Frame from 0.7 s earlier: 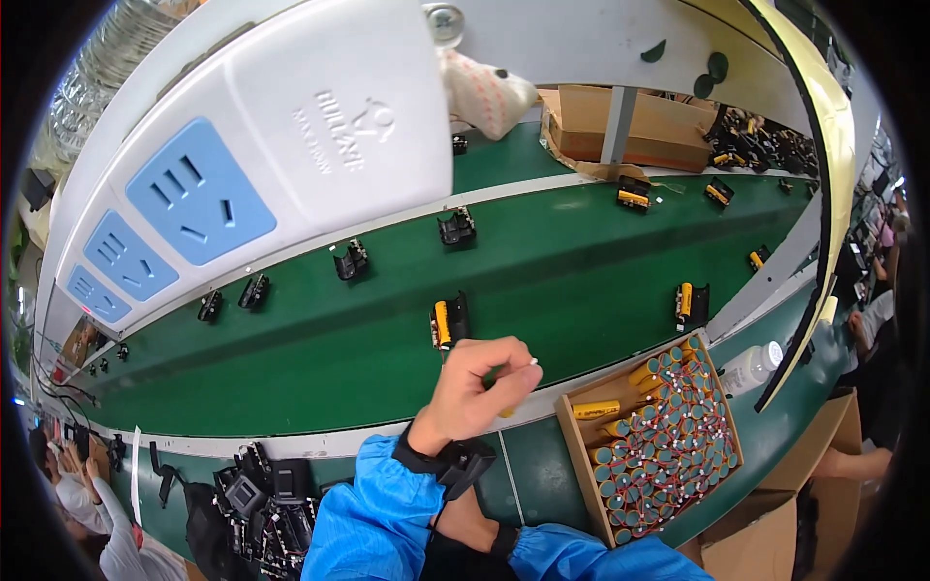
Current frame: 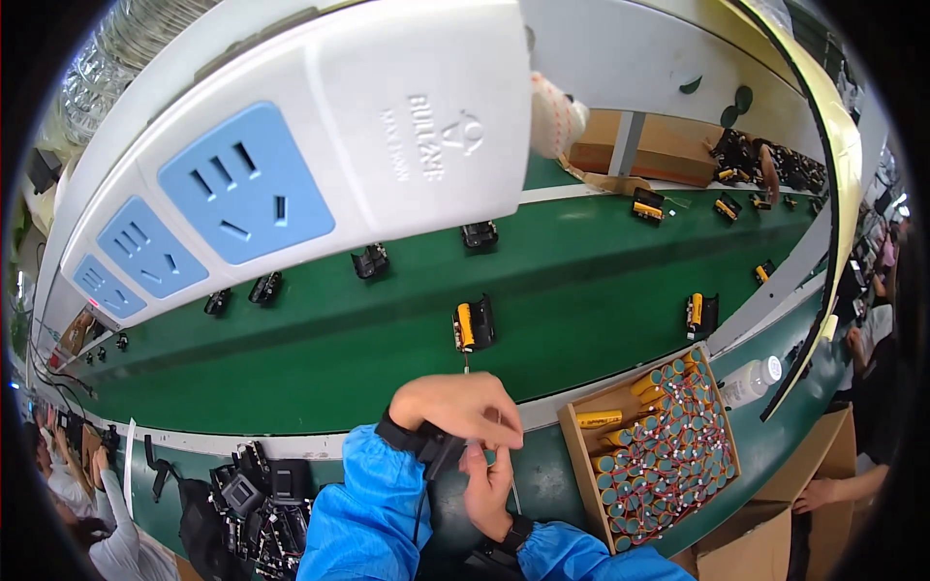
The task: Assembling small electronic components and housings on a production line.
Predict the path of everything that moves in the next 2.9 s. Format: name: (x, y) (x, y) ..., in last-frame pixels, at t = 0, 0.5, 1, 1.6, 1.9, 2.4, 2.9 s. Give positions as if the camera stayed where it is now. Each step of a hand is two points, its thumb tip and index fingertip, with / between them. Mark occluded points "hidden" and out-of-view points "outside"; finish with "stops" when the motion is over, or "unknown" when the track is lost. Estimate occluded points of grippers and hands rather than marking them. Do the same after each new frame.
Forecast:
black plastic housing with circuit board: (480, 234) (480, 234) (460, 285) outside outside (458, 569) (456, 558)
black plastic housing with circuit board: (371, 261) (371, 261) (390, 280) hidden hidden hidden hidden
yellow battery with wire lead: hidden hidden hidden hidden (541, 559) (525, 567) (511, 575)
left hand: (512, 436)/(514, 432) (464, 259)/(472, 242) (442, 299)/(435, 292) (492, 574)/(485, 568) (451, 545)/(440, 522) (484, 539)/(463, 509) (489, 537)/(471, 511)
right hand: (465, 450)/(469, 443) (450, 445)/(450, 449) (456, 454)/(446, 460) (485, 474)/(474, 458) (541, 526)/(529, 517) (501, 534)/(497, 534) (494, 542)/(488, 543)

